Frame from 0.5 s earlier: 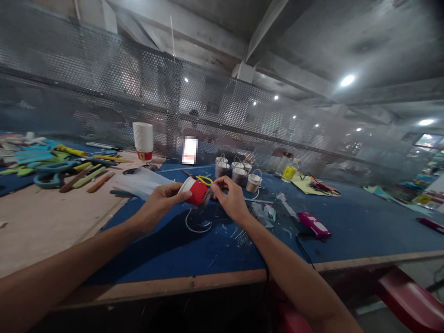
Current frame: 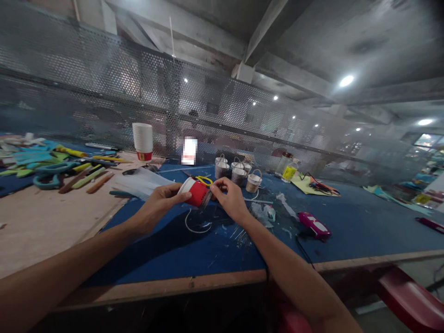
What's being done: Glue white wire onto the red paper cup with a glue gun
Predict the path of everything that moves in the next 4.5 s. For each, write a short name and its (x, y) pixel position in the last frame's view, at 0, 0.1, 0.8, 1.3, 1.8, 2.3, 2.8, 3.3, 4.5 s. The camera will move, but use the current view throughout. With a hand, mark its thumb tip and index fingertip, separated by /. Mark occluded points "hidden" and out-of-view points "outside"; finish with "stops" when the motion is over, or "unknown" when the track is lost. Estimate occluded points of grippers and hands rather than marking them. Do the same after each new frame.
red paper cup: (195, 192) (194, 193) (195, 193) (196, 195) (193, 192) (191, 195) (188, 192) (186, 182) (181, 182)
blue glue gun: hidden hidden hidden hidden hidden hidden (214, 197) (214, 197) (234, 173)
thin pale wire: (206, 203) (205, 203) (206, 203) (207, 205) (205, 201) (203, 203) (199, 205) (197, 200) (194, 200)
left hand: (193, 194)/(196, 193) (193, 194)/(197, 192) (193, 196)/(198, 192) (194, 197)/(200, 193) (192, 192)/(197, 191) (188, 189)/(196, 189) (188, 187)/(193, 189) (185, 185)/(189, 180) (179, 180)/(181, 179)
right hand: (213, 186)/(213, 188) (212, 186)/(213, 188) (212, 188)/(214, 190) (212, 189)/(214, 192) (213, 183)/(211, 187) (209, 187)/(209, 189) (203, 195)/(204, 192) (202, 196)/(200, 194) (235, 178)/(233, 183)

